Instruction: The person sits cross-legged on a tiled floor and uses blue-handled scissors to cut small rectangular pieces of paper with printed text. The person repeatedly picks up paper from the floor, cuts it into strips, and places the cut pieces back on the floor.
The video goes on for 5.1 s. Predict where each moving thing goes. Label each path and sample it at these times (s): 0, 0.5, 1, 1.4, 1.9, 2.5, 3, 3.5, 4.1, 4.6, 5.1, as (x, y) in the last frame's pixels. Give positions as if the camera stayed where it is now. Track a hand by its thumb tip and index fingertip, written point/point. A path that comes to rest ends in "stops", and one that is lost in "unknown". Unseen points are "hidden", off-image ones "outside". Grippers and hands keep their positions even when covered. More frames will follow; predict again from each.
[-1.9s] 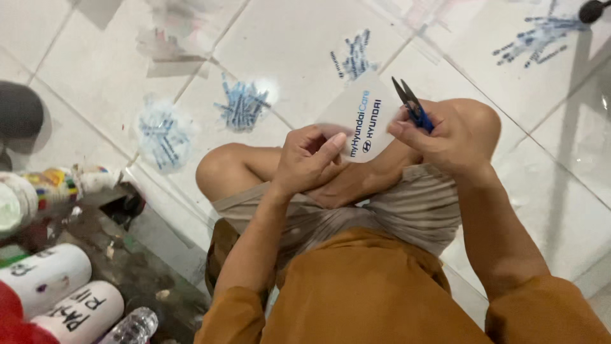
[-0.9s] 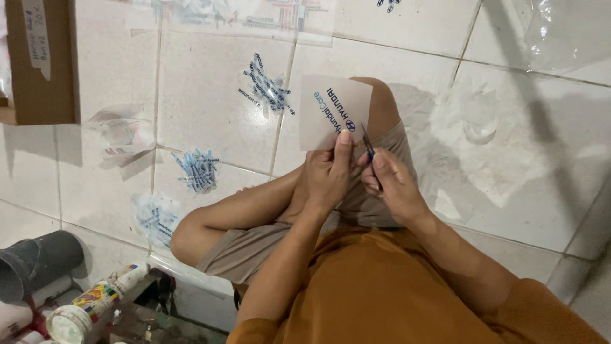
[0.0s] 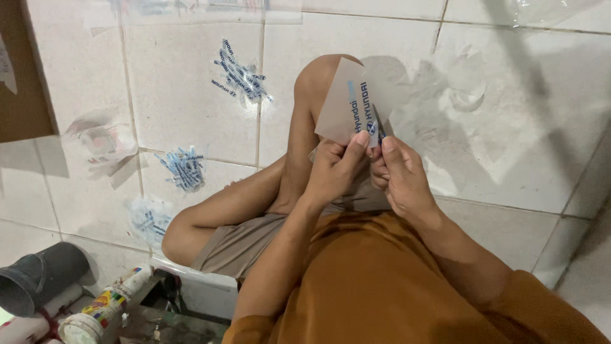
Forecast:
blue-handled scissors: (381, 132) (430, 126) (467, 122) (435, 96) (392, 145) (382, 142) (397, 140) (412, 142) (388, 154) (365, 159) (370, 164)
translucent myHyundaiCare printed sheet: (353, 105) (413, 124) (433, 146) (381, 140) (341, 129) (346, 133) (361, 139) (372, 170) (317, 130) (321, 137) (332, 139)
left hand: (364, 132)/(374, 154) (416, 155)/(416, 173) (432, 174)/(424, 190) (357, 152)/(383, 154) (345, 132)/(352, 147) (351, 135)/(358, 153) (363, 142)/(366, 156) (376, 180)/(373, 186) (334, 142)/(339, 168) (332, 151)/(332, 178) (339, 155)/(335, 183)
right hand: (389, 136)/(372, 155) (436, 133)/(420, 152) (473, 129)/(448, 137) (414, 105)/(414, 110) (403, 143)/(375, 152) (394, 144)/(368, 152) (407, 144)/(385, 155) (394, 151)/(397, 155) (398, 152)/(375, 163) (375, 161)/(361, 175) (379, 163)/(367, 181)

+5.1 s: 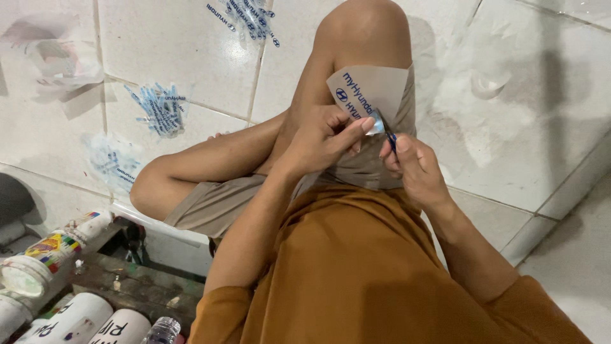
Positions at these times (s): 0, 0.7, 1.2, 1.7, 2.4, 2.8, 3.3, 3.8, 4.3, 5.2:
blue-handled scissors: (390, 136) (405, 132) (446, 117) (384, 118) (366, 53) (349, 132) (346, 123) (344, 121) (344, 121) (332, 113)
translucent myHyundaiCare printed sheet: (364, 98) (394, 117) (432, 151) (335, 128) (318, 92) (303, 69) (309, 74) (315, 76) (319, 82) (320, 96)
left hand: (369, 119)/(356, 151) (398, 144)/(384, 160) (430, 176)/(414, 185) (363, 135)/(369, 134) (312, 112)/(319, 113) (309, 92)/(310, 89) (320, 95)/(319, 95) (320, 97)/(319, 95) (322, 103)/(321, 97) (324, 118)/(323, 111)
right hand: (401, 136)/(380, 154) (417, 134)/(398, 159) (458, 128)/(435, 152) (365, 123)/(366, 121) (376, 82)/(363, 70) (362, 132)/(339, 144) (355, 125)/(337, 141) (355, 125)/(339, 143) (355, 125)/(338, 145) (341, 112)/(329, 140)

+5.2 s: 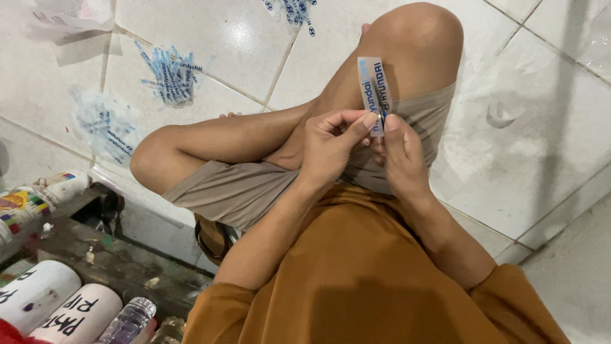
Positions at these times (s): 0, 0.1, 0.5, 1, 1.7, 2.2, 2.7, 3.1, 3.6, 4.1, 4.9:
blue-handled scissors: (383, 113) (378, 110) (360, 107) (328, 86) outside outside outside (289, 6) outside outside outside
translucent myHyundaiCare printed sheet: (372, 94) (369, 91) (347, 91) (314, 84) outside (220, 15) (145, 74) hidden hidden hidden hidden
translucent myHyundaiCare printed sheet: (108, 132) (108, 132) (108, 132) (108, 132) (108, 132) (108, 132) (108, 132) (108, 132) (108, 132) (100, 122) (22, 154)
left hand: (372, 117)/(370, 110) (368, 114)/(366, 109) (334, 78)/(340, 93) (302, 75)/(308, 92) outside (214, 8)/(218, 20) (141, 75)/(146, 78) (135, 156)/(148, 147) (102, 153)/(97, 151) (115, 137)/(94, 133) (16, 163)/(6, 167)
right hand: (394, 113)/(371, 139) (391, 110)/(372, 139) (370, 105)/(359, 134) (336, 87)/(332, 119) outside/(266, 1) outside outside/(293, 9) outside/(286, 22) outside outside (376, 5)/outside

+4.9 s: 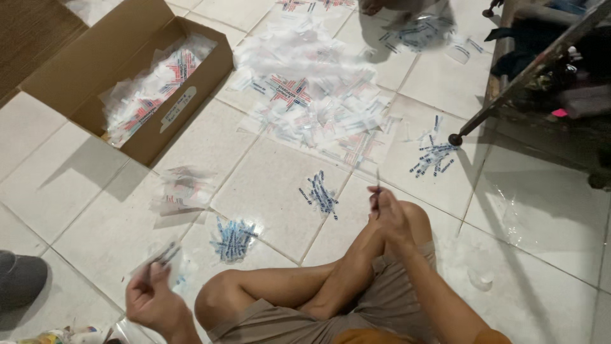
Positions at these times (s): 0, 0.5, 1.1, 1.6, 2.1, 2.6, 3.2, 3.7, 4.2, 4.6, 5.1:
blue-handled scissors: (377, 188) (374, 227) (372, 194) (398, 195) (436, 189) (456, 209) (430, 272) (425, 265) (432, 265) (439, 272) (460, 278)
translucent myHyundaiCare printed sheet: (158, 261) (334, 233) (332, 215) (372, 215) (395, 197) (400, 212) (394, 227) (407, 232) (412, 241) (422, 245) (437, 258)
left hand: (156, 264)/(149, 265) (317, 232)/(316, 229) (301, 216)/(307, 211) (357, 213)/(362, 216) (396, 212)/(397, 215) (416, 225)/(413, 236) (410, 232)/(411, 246) (427, 232)/(424, 253) (445, 236)/(418, 256) (448, 244)/(438, 273) (462, 268)/(448, 287)
right hand: (384, 192)/(368, 190) (371, 234)/(356, 230) (356, 203)/(360, 207) (391, 199)/(400, 212) (418, 196)/(419, 196) (466, 209)/(441, 205) (439, 270)/(413, 275) (436, 265)/(411, 272) (443, 267)/(420, 278) (452, 275)/(425, 282) (471, 285)/(445, 290)

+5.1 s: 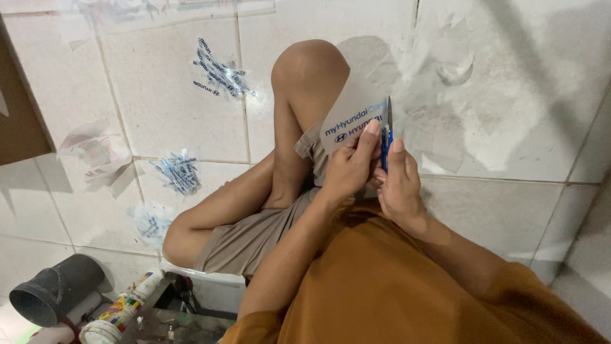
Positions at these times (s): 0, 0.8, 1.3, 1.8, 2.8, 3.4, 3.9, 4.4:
blue-handled scissors: (388, 134) (394, 121) (400, 116) (373, 155) (365, 154) (383, 140) (409, 137) (377, 104)
translucent myHyundaiCare printed sheet: (355, 118) (353, 142) (352, 130) (312, 116) (329, 124) (361, 134) (391, 170) (326, 135)
left hand: (382, 125)/(381, 145) (363, 165)/(352, 185) (370, 152)/(367, 169) (328, 135)/(330, 161) (344, 151)/(338, 171) (371, 162)/(370, 175) (383, 199)/(380, 203) (339, 157)/(332, 153)
right hand: (401, 140)/(371, 158) (398, 129)/(387, 151) (375, 120)/(376, 131) (381, 152)/(367, 172) (374, 150)/(363, 177) (387, 138)/(371, 166) (418, 131)/(410, 168) (355, 117)/(360, 128)

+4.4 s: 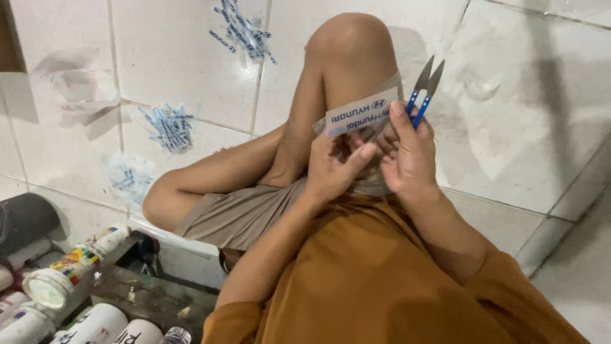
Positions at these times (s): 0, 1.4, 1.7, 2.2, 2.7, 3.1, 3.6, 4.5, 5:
blue-handled scissors: (422, 94) (382, 136) (387, 135) (417, 132) (389, 145) (361, 152) (359, 153) (351, 149) (300, 124)
translucent myHyundaiCare printed sheet: (361, 115) (344, 114) (349, 116) (375, 139) (334, 111) (322, 115) (322, 119) (328, 135) (290, 125)
left hand: (374, 140)/(363, 135) (367, 116)/(368, 117) (374, 114)/(374, 125) (393, 155)/(388, 167) (351, 136)/(343, 146) (335, 139)/(330, 146) (334, 144)/(333, 149) (320, 135)/(321, 147) (289, 127)/(291, 138)
right hand: (395, 103)/(396, 115) (394, 137)/(368, 156) (398, 137)/(375, 156) (397, 141)/(395, 149) (401, 143)/(376, 156) (371, 152)/(357, 169) (369, 153)/(357, 173) (359, 146)/(351, 170) (308, 122)/(306, 149)

